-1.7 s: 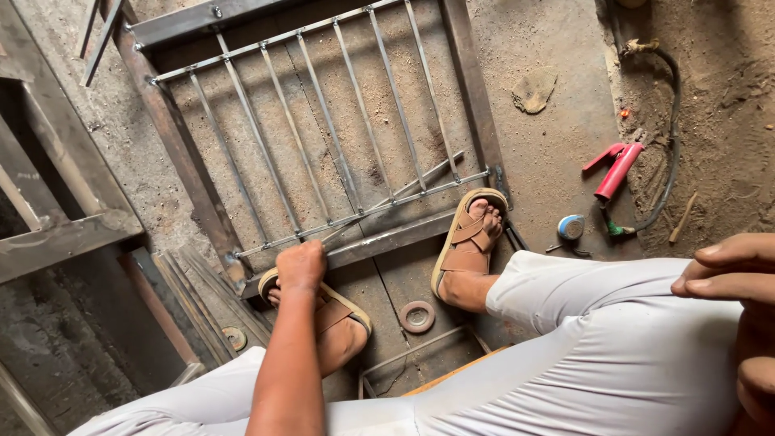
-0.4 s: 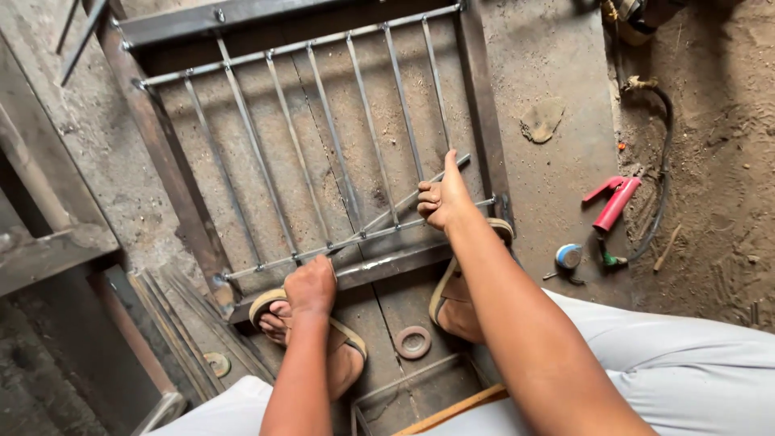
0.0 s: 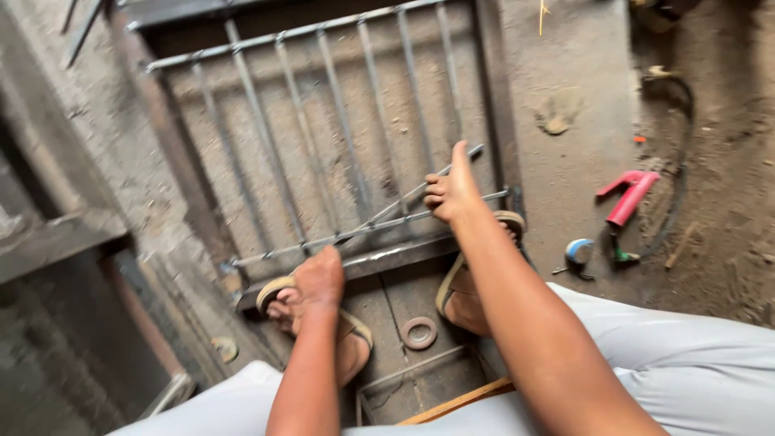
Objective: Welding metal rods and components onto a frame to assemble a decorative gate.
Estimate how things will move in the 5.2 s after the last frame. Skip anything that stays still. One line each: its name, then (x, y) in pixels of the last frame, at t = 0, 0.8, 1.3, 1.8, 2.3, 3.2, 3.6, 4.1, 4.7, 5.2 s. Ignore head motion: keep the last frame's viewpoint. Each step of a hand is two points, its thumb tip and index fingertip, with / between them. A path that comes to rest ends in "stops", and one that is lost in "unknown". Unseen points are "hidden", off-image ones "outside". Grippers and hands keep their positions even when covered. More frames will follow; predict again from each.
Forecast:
thin square steel rod: (397, 205) (391, 211) (391, 220) (365, 248) (372, 294) outside (679, 329) (571, 422) (453, 272) (446, 185)
steel gate frame with bars: (341, 133) (341, 133) (341, 133) (341, 133) (341, 133) (384, 113) (363, 111) (359, 89) (360, 85) (350, 92)
left hand: (333, 254)/(327, 262) (328, 261)/(330, 265) (329, 259)/(330, 263) (302, 275)/(301, 274) (301, 359)/(280, 343) (416, 277)/(403, 265) (399, 246)/(398, 244) (391, 237)/(393, 233) (389, 248)/(392, 243) (381, 244)/(385, 239)
right hand: (469, 140)/(433, 177) (412, 186)/(418, 169) (388, 216)/(412, 181) (408, 194)/(425, 169) (358, 322)/(375, 331) outside (701, 293)/(671, 296) (557, 401)/(552, 417) (444, 279)/(444, 281) (439, 246)/(455, 233)

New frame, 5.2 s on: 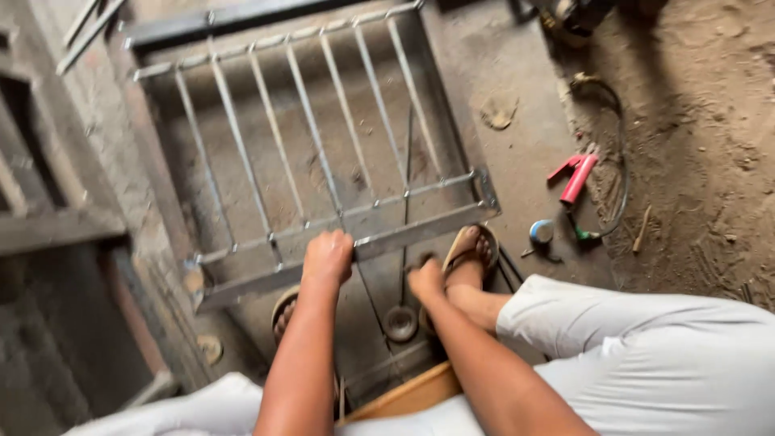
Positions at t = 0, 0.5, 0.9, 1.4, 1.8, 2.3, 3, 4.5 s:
thin square steel rod: (406, 206) (410, 177) (413, 153) (415, 151) (396, 135) (394, 131) (401, 130) (394, 127)
steel gate frame with bars: (311, 127) (317, 131) (321, 129) (329, 138) (329, 142) (322, 136) stops
left hand: (339, 259)/(344, 255) (345, 263)/(350, 257) (350, 254)/(351, 252) (354, 264)/(355, 261) (353, 264)/(353, 261) (352, 261)/(354, 258) (353, 260)/(353, 260) (377, 258)/(360, 254)
right hand: (403, 264)/(419, 252) (421, 266)/(427, 261) (433, 175)/(436, 169) (410, 138)/(420, 134) (395, 114)/(404, 109) (386, 133)/(400, 123) (394, 133)/(403, 120) (387, 111)/(407, 114)

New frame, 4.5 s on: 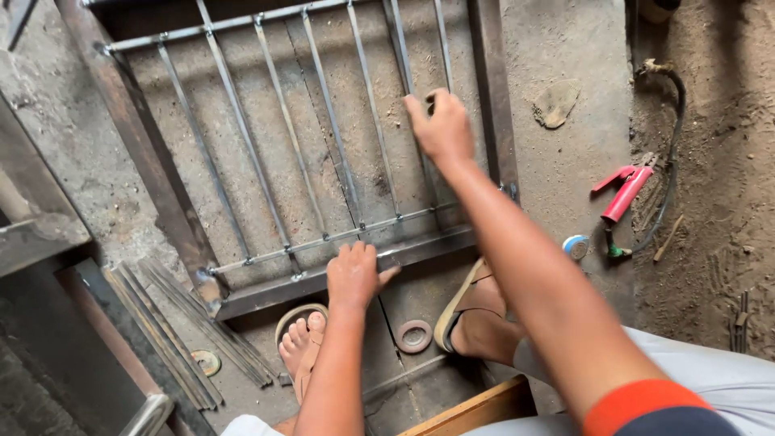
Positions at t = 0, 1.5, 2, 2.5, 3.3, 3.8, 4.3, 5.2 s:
thin square steel rod: (414, 119) (397, 127) (396, 135) (397, 144) (395, 151) (393, 145) (396, 146) (393, 138)
steel gate frame with bars: (334, 124) (323, 157) stops
left hand: (387, 261)/(369, 256) (404, 133)/(386, 126) (400, 128)/(385, 127) (398, 114)/(382, 107) (393, 114)/(373, 100) (388, 110)/(368, 92) (392, 116)/(373, 99) (393, 112)/(375, 95)
right hand: (407, 100)/(429, 102) (417, 181)/(418, 173) (408, 181)/(412, 165) (407, 190)/(406, 171) outside (420, 130)/(426, 110) (405, 183)/(393, 179) (406, 180)/(391, 178)

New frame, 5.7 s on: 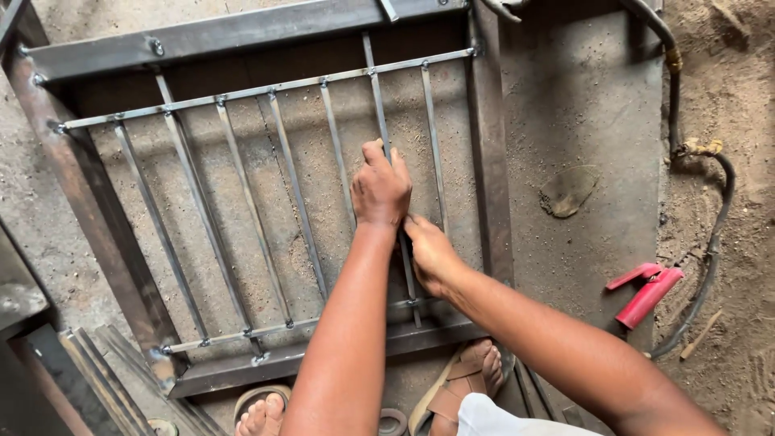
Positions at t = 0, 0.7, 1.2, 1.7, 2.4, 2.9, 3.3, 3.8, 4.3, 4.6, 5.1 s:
thin square steel rod: (392, 179) (399, 179) (400, 184) (400, 191) (400, 192) (401, 191) (399, 189) (401, 192) stops
red welding electrode holder: (649, 296) (651, 284) (724, 268) (392, 64) (401, 47) (398, 60) (386, 84) (387, 74) stops
right hand: (405, 219)/(390, 213) (641, 282)/(641, 286) (670, 277)/(718, 228) (416, 116)/(412, 36) (410, 110)/(415, 26) (413, 113)/(412, 34) (406, 127)/(399, 57) (410, 125)/(400, 47) (410, 122)/(403, 50) (398, 124)/(401, 51) (402, 122)/(398, 48)

